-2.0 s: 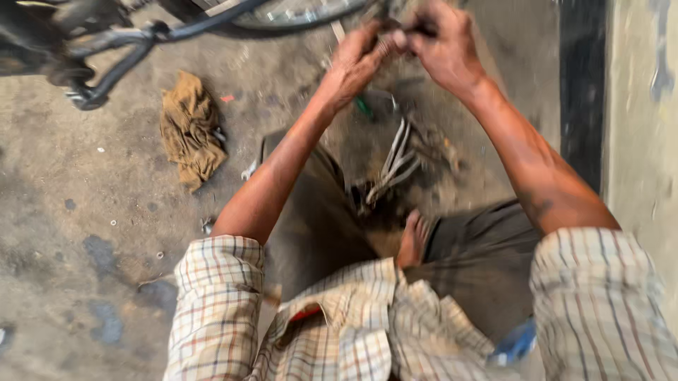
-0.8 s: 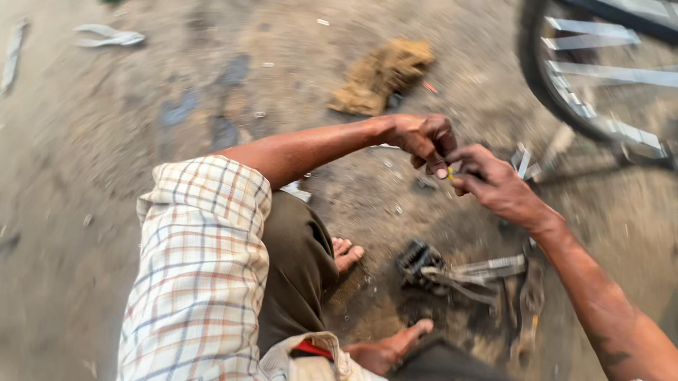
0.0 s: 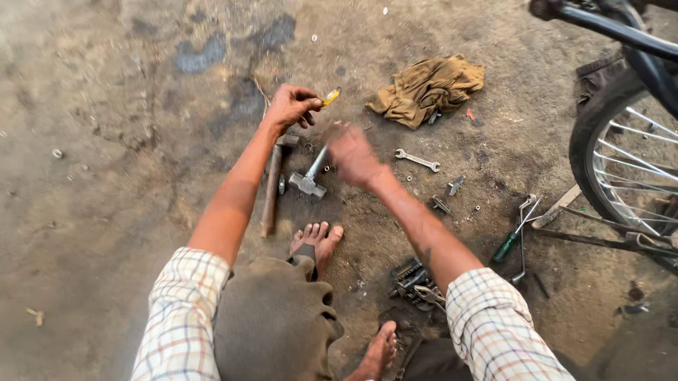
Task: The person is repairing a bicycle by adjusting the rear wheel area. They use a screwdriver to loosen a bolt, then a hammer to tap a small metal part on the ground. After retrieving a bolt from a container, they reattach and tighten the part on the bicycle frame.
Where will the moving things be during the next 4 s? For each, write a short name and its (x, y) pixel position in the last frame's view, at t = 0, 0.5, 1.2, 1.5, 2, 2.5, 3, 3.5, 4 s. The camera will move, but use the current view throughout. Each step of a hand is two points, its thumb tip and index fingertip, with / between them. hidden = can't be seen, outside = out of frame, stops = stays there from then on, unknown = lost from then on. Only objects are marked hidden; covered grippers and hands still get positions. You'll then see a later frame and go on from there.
small flat metal strip with yellow marking: (329, 98) (337, 106) (344, 108) (346, 106) (349, 106) (343, 110) (341, 110) (346, 106) (356, 122)
ball-peen hammer with silver handle: (314, 173) (329, 195) (354, 100) (365, 107) (373, 92) (362, 109) (355, 105) (397, 123) (391, 143)
left hand: (321, 102)/(323, 102) (329, 105)/(326, 101) (343, 97)/(339, 95) (344, 105)/(337, 104) (342, 109)/(337, 112) (335, 110)/(331, 107) (334, 107)/(331, 107) (340, 115)/(333, 107) (336, 137)/(346, 116)
right hand: (339, 150)/(319, 125) (342, 212)/(345, 200) (355, 103)/(362, 114) (366, 99)/(370, 98) (370, 94)/(370, 113) (360, 103)/(357, 121) (351, 106)/(356, 127) (399, 125)/(388, 140) (391, 148)/(386, 162)

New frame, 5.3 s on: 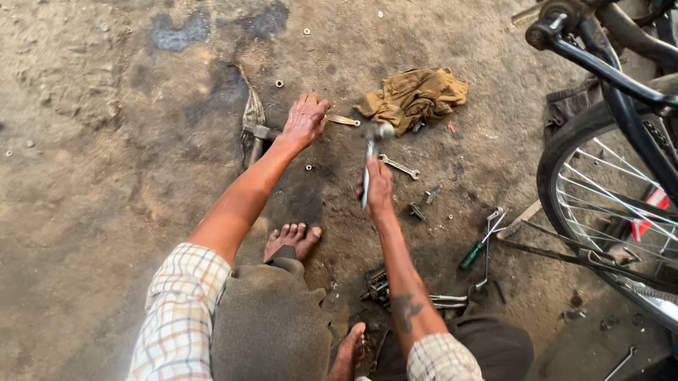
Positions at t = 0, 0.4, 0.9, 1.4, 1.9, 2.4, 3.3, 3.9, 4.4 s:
small flat metal strip with yellow marking: (341, 120) (347, 136) (346, 156) (350, 148) (339, 146) (352, 144) (354, 127) (359, 136) (354, 136)
ball-peen hammer with silver handle: (371, 150) (386, 190) (369, 168) (387, 166) (361, 157) (386, 184) (350, 157) (377, 200) (366, 147)
left hand: (329, 114)/(333, 102) (338, 123)/(341, 122) (340, 154)/(342, 139) (348, 140)/(358, 126) (316, 106)/(317, 104) (345, 145)/(350, 139) (347, 118)/(346, 95) (347, 131)/(352, 129) (324, 90)/(319, 87)
right hand: (371, 149)/(362, 164) (386, 193)/(374, 202) (366, 172)/(362, 182) (384, 170)/(377, 179) (358, 159)/(357, 174) (386, 184)/(375, 194) (346, 160)/(352, 179) (373, 203)/(367, 216) (362, 147)/(359, 164)

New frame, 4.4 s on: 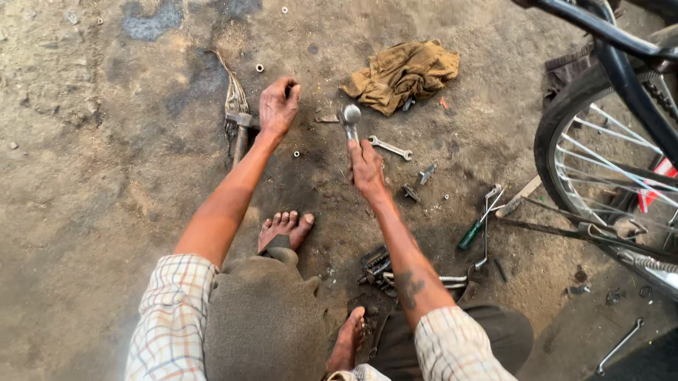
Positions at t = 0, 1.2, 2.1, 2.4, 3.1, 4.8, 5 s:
small flat metal strip with yellow marking: (329, 120) (329, 120) (343, 104) (267, 79) (437, 255) hidden hidden
ball-peen hammer with silver handle: (352, 129) (332, 121) (376, 188) (368, 209) (373, 53) stops
black bicycle with green decals and rear rack: (622, 90) (622, 90) (622, 90) (622, 90) (622, 90) hidden outside
left hand: (306, 71)/(300, 68) (309, 68)/(310, 67) (328, 115)/(331, 110) (272, 77)/(269, 71) (364, 251)/(384, 231) unknown
right hand: (348, 129)/(347, 147) (329, 123)/(335, 140) (376, 203)/(385, 201) (369, 228)/(380, 220) (394, 151)/(395, 127) unknown

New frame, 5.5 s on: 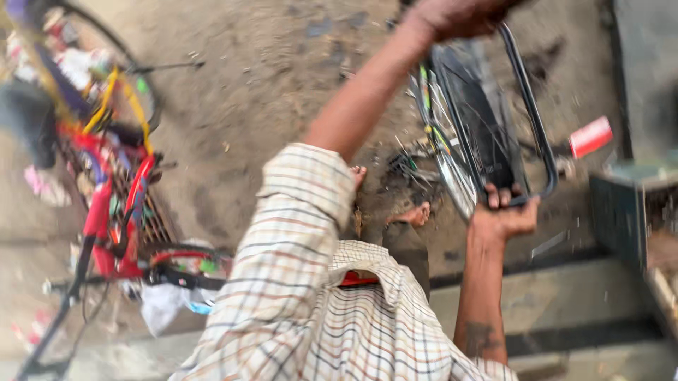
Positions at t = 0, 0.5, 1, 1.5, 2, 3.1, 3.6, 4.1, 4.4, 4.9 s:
small flat metal strip with yellow marking: hidden hidden (339, 164) (303, 192) (272, 217) (281, 197) (393, 242) (517, 293) (581, 279) hidden
black bicycle with green decals and rear rack: (471, 106) (463, 26) (455, 18) (429, 59) stops
right hand: (544, 197)/(520, 190) (555, 171)/(526, 173) (539, 165)/(520, 166) (414, 183)/(403, 189) outside unknown

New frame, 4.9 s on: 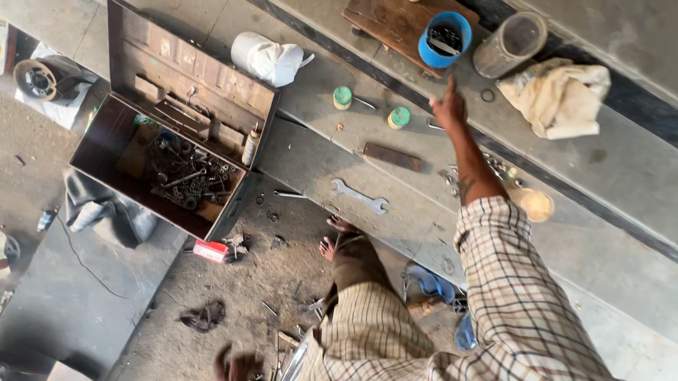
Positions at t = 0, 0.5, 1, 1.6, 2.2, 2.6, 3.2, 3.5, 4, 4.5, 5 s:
blue plastic cup of bolts and small parts: (445, 39) (431, 56) (286, 198) outside outside outside outside outside outside outside outside
left hand: (240, 323)/(238, 315) (264, 314)/(265, 307) (254, 244)/(275, 237) (174, 373)/(204, 344) outside outside outside outside outside/(226, 371) outside/(232, 360) outside/(228, 371)
right hand: (425, 94)/(451, 64) (424, 71)/(428, 72) (328, 207)/(320, 203) (218, 318)/(196, 326) outside outside outside (229, 370)/(212, 376) (229, 369)/(211, 369) (230, 373)/(223, 370) (199, 375)/(198, 372)

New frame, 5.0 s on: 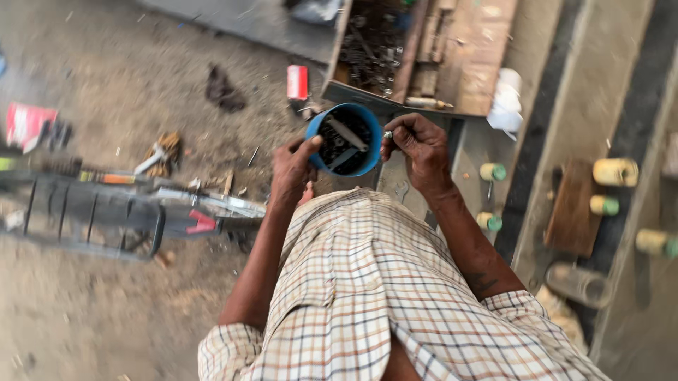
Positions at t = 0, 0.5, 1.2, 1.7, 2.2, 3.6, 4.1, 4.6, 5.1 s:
small flat metal strip with yellow marking: hidden hidden hidden hidden (280, 69) (88, 59) (153, 31) outside (164, 15)
blue plastic cup of bolts and small parts: (343, 141) (511, 159) (598, 224) (605, 214) hidden hidden hidden hidden hidden
small silver bolt: (388, 135) hidden hidden hidden (287, 61) hidden (139, 25) (145, 13) (151, 1)
left hand: (316, 138)/(318, 147) (399, 159)/(386, 159) (240, 169)/(229, 148) (358, 158)/(357, 149) (293, 66)/(286, 61) (84, 51)/(90, 55) (155, 30)/(160, 34) (176, 5)/outside (161, 21)/(160, 26)
right hand: (396, 133)/(388, 130) (427, 190)/(424, 180) (565, 233)/(565, 238) (421, 153)/(413, 151) (290, 49)/(281, 52) (69, 53)/(85, 70) (128, 16)/(140, 35) outside outside/(144, 2)

